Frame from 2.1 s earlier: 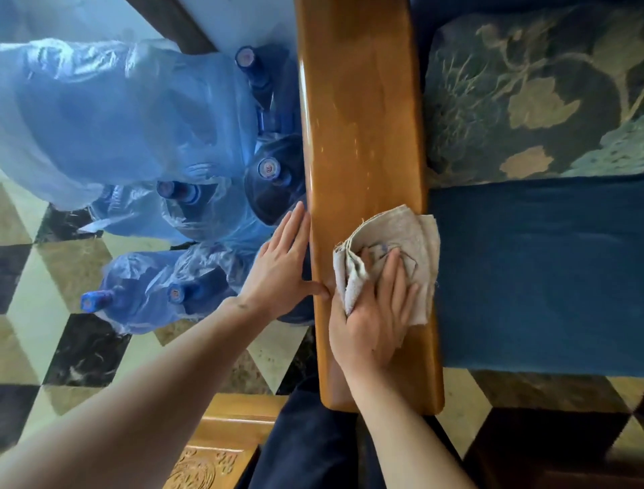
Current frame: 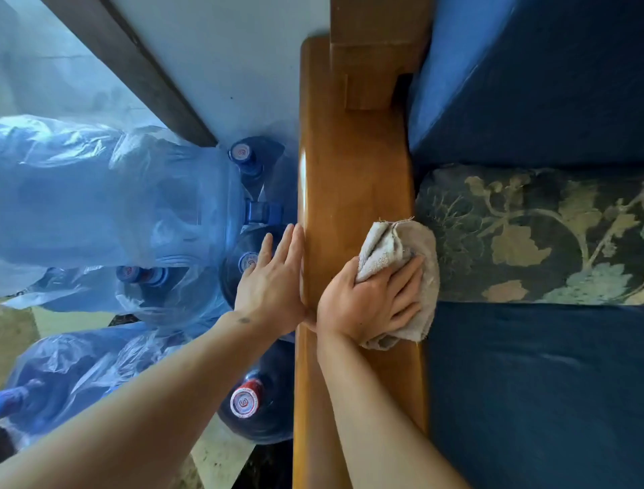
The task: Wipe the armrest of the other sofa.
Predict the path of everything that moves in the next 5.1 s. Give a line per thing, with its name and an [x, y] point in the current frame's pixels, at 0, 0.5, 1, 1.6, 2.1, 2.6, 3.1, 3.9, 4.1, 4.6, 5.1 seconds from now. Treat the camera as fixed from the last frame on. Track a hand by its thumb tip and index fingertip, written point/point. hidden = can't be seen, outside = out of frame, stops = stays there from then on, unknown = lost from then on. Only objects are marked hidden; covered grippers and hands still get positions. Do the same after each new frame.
light grey towel: [404, 272] [380, 187] [303, 161] [330, 289] [358, 470] [384, 355] [359, 154] [342, 242] [326, 366] outside hidden
left hand: [323, 315]/[295, 219] [319, 327]/[279, 228] [321, 327]/[277, 228] [280, 380]/[289, 327] [280, 373]/[279, 326] [330, 289]/[321, 204] [325, 293]/[298, 182] [323, 385]/[278, 306] outside/[265, 445] outside unknown
right hand: [365, 263]/[411, 255] [336, 197]/[367, 175] [296, 201]/[286, 178] [325, 343]/[316, 308] outside/[330, 477] [348, 369]/[372, 341] [332, 173]/[347, 151] [320, 269]/[326, 239] [305, 417]/[301, 377] outside unknown

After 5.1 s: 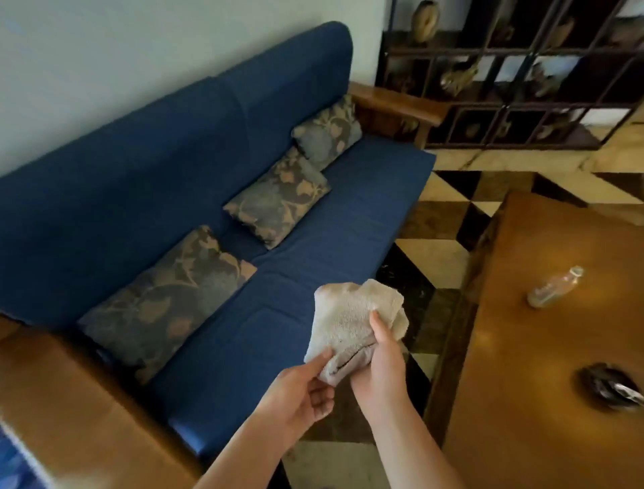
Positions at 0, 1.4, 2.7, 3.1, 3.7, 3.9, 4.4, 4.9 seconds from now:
light grey towel: [354, 327] [491, 136] [472, 83] [464, 85] [455, 92] [440, 100] [430, 100] [417, 99]
left hand: [336, 360]/[339, 376] [462, 141]/[465, 142] [474, 85]/[470, 87] [465, 74]/[462, 75] [455, 91]/[453, 91] [433, 101]/[433, 97] [408, 107]/[400, 107] [388, 102]/[379, 102]
right hand: [373, 312]/[356, 309] [507, 127]/[494, 134] [472, 78]/[465, 91] [463, 77]/[461, 90] [454, 95]/[451, 103] [435, 101]/[437, 108] [423, 103]/[422, 100] [409, 102]/[408, 98]

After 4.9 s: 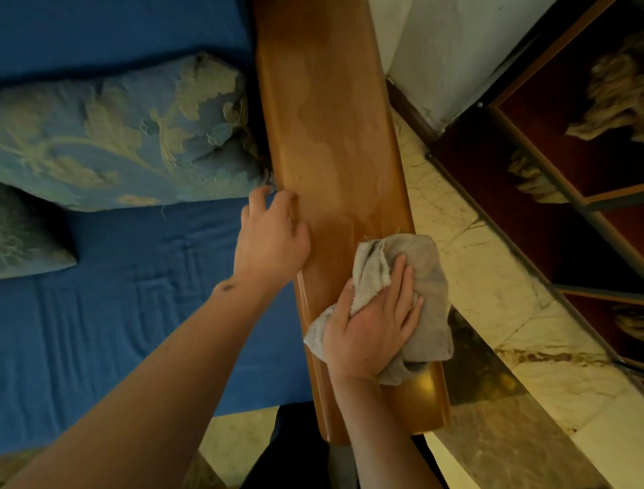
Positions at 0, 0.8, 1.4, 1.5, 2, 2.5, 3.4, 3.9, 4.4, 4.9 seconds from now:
light grey towel: [392, 302] [369, 120] [340, 45] [322, 23] [311, 55] [363, 328] [393, 238] [353, 76] [322, 4] [324, 166]
left hand: [302, 220]/[291, 187] [307, 206]/[269, 87] [308, 206]/[268, 86] [306, 205]/[267, 88] [309, 201]/[276, 128] [286, 357]/[307, 344] [327, 241]/[312, 195] [310, 193]/[278, 95] [309, 184]/[276, 94] [257, 240]/[262, 234]
right hand: [355, 284]/[392, 258] [330, 111]/[355, 85] [294, 63]/[308, 36] [274, 46]/[279, 17] [277, 99]/[272, 58] [313, 377]/[315, 317] [361, 229]/[385, 197] [306, 92]/[321, 59] [264, 18]/outside [279, 204]/[287, 162]

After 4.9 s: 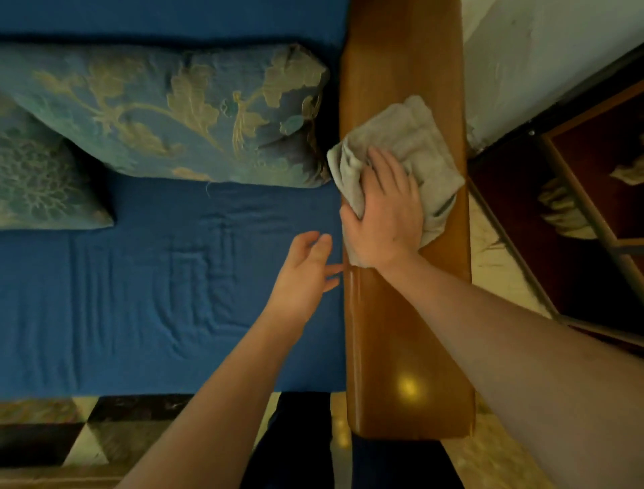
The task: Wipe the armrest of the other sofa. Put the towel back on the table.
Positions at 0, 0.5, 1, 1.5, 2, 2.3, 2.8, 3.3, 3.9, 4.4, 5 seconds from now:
light grey towel: [397, 173] [426, 379] [440, 373] [448, 240] [428, 108] [417, 94] [414, 329] outside hidden outside outside
left hand: [324, 235]/[323, 229] [394, 324]/[389, 285] [391, 281]/[375, 223] [378, 273]/[373, 155] [375, 274]/[368, 158] [375, 271]/[372, 150] [396, 439]/[354, 411] outside unknown
right hand: [346, 203]/[359, 163] [365, 403]/[388, 362] [393, 376]/[429, 341] [406, 250]/[432, 211] [378, 129]/[400, 84] [370, 121]/[382, 74] [386, 377]/[369, 334] outside outside outside outside

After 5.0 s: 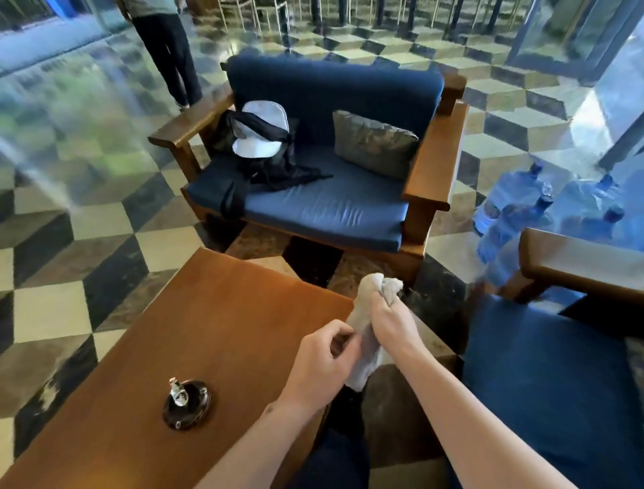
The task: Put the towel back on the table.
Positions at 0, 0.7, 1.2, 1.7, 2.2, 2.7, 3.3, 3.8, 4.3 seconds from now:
light grey towel: [368, 328] [336, 190] [292, 116] [230, 139] [180, 203] [229, 241] [232, 284] [257, 292] [256, 289]
left hand: [362, 333]/[364, 342] [331, 176]/[319, 139] [291, 111]/[280, 113] [227, 135]/[218, 137] [178, 211]/[179, 209] [241, 244]/[240, 251] [249, 273]/[244, 277] [281, 270]/[275, 275] [273, 263]/[272, 276]
right hand: [372, 283]/[369, 292] [320, 172]/[312, 172] [300, 116]/[295, 109] [222, 128]/[225, 129] [175, 197]/[177, 197] [219, 235]/[218, 243] [220, 266]/[220, 272] [256, 264]/[254, 269] [257, 254]/[259, 266]

